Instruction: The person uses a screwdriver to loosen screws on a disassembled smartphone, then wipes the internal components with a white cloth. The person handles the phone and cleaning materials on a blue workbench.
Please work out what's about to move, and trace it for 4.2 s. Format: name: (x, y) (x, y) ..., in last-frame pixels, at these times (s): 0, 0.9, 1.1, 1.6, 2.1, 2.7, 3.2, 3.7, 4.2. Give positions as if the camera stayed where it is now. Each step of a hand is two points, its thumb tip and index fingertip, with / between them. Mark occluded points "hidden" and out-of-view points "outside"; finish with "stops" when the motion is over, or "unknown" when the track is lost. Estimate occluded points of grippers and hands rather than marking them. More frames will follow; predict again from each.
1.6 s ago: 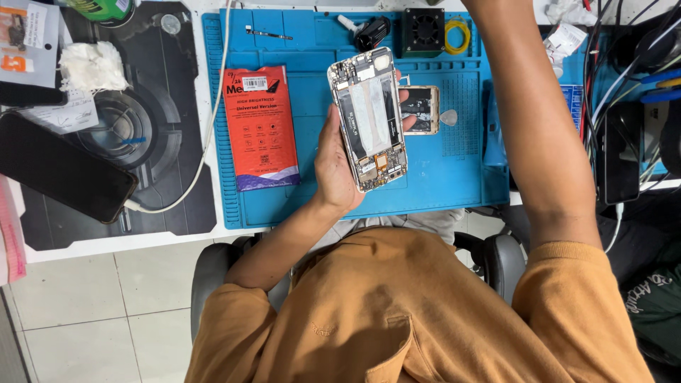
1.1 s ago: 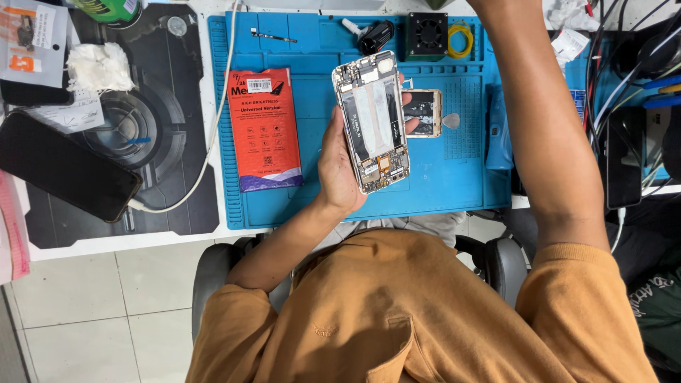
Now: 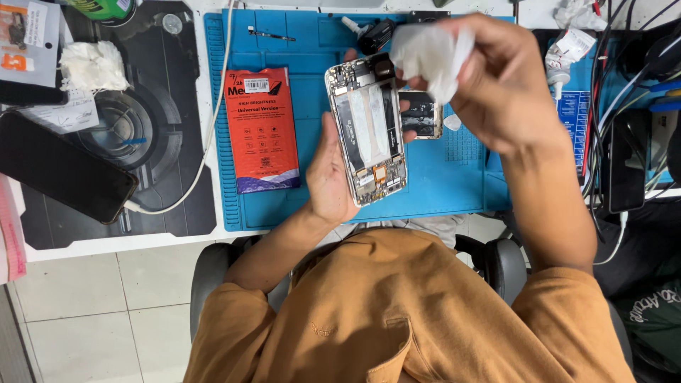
disassembled smartphone chassis: (367, 129) (359, 141) (356, 140) (366, 147) (369, 149) (367, 153) (361, 153) stops
white wiping tissue: (430, 59) (379, 122) (374, 128) (380, 133) (385, 137) (381, 145) (374, 147) (370, 139) (374, 143)
left hand: (319, 114)/(377, 90) (311, 137)/(347, 75) (307, 141)/(344, 78) (322, 159)/(354, 87) (325, 159)/(353, 89) (322, 167)/(349, 90) (318, 167)/(350, 87) (312, 155)/(345, 81) (317, 153)/(353, 83)
right hand: (448, 68)/(430, 34) (375, 131)/(369, 112) (396, 128)/(368, 117) (407, 136)/(376, 122) (411, 148)/(383, 132) (401, 152)/(379, 136) (401, 165)/(375, 139) (396, 168)/(368, 135) (395, 169)/(374, 138)

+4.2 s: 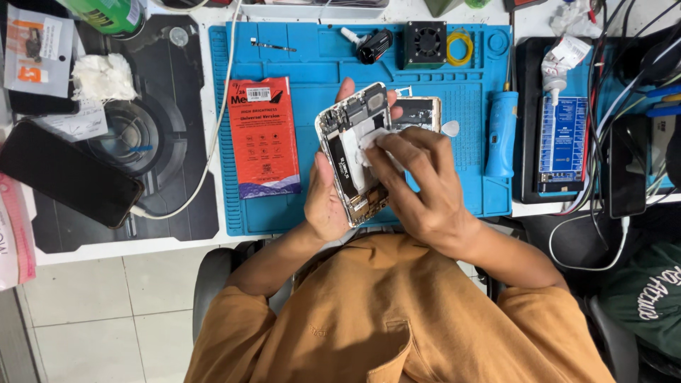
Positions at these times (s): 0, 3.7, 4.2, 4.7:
disassembled smartphone chassis: (358, 153) (348, 136) stops
left hand: (313, 155)/(349, 87) (302, 110)/(340, 64) (307, 109)/(344, 63) (301, 112)/(341, 65)

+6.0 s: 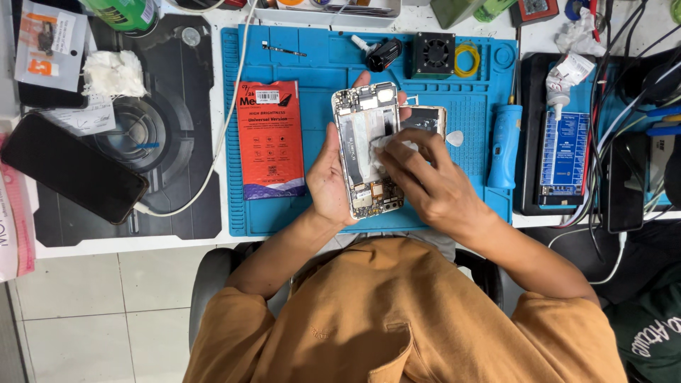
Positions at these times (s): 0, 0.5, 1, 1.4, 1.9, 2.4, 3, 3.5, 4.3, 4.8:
white wiping tissue: (381, 151) (385, 141) (386, 165) (385, 151) (386, 145) (390, 150) (379, 167) (377, 171) (374, 159) (375, 160)
right hand: (401, 179)/(382, 152) (407, 158)/(387, 138) (407, 183)/(390, 161) (402, 172)/(386, 150) (408, 169)/(389, 146) (406, 165)/(393, 148) (397, 179)/(386, 161) (399, 187)/(382, 165) (397, 175)/(384, 156) (395, 182)/(380, 158)

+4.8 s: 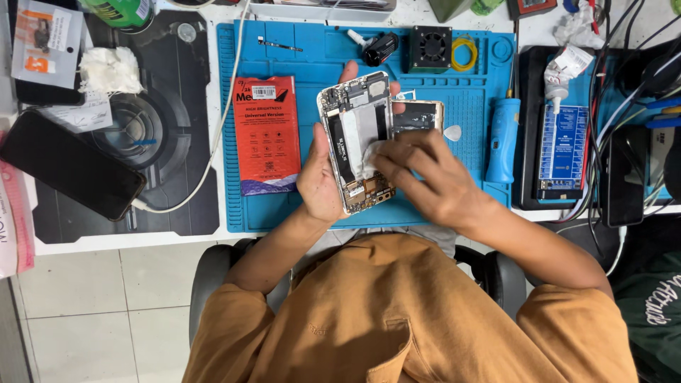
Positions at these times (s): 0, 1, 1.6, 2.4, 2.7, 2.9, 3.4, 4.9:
white wiping tissue: (371, 156) (374, 164) (371, 166) (370, 161) (368, 163) (371, 163) (372, 166) (383, 165)
left hand: (313, 123)/(353, 73) (317, 116)/(358, 74) (317, 124)/(360, 75) (312, 116)/(357, 71) (315, 113)/(359, 70) (314, 115)/(359, 72) (318, 114)/(364, 73) (324, 113)/(367, 77)
right hand: (393, 179)/(377, 155) (401, 190)/(374, 163) (393, 186)/(374, 160) (393, 181)/(376, 159) stops

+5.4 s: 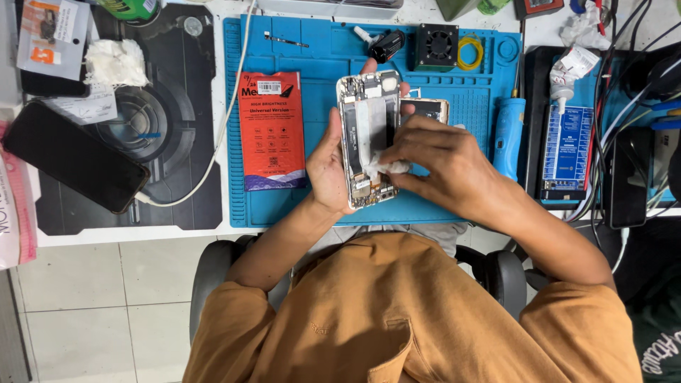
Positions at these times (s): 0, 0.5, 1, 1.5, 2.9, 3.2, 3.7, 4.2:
disassembled smartphone chassis: (369, 138) (367, 137) (369, 136) (367, 137) (373, 141) (381, 145) stops
white wiping tissue: (387, 165) (385, 162) (382, 148) (381, 160) (379, 163) (390, 163) (390, 154) (387, 147)
left hand: (328, 107)/(371, 68) (328, 109)/(370, 68) (326, 110)/(367, 69) (324, 103)/(369, 67) (332, 107)/(378, 72) (341, 111)/(389, 75) (344, 111)/(391, 77) (348, 118)/(395, 80)
right hand: (390, 179)/(384, 157) (391, 173)/(386, 155) (386, 161)/(382, 141) (406, 175)/(377, 159) (402, 177)/(380, 156) (402, 172)/(391, 155) (405, 171)/(389, 156) (409, 149)/(392, 137)

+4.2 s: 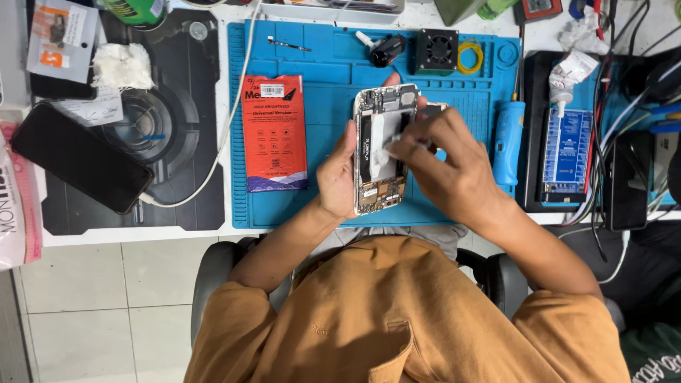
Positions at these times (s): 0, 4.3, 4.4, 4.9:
white wiping tissue: (387, 149) outside (443, 0) (379, 123)
left hand: (348, 120)/(395, 83) (339, 106)/(385, 74) (338, 105)/(384, 73) (342, 107)/(385, 79)
right hand: (409, 151)/(392, 139) outside outside (385, 132)/(388, 120)

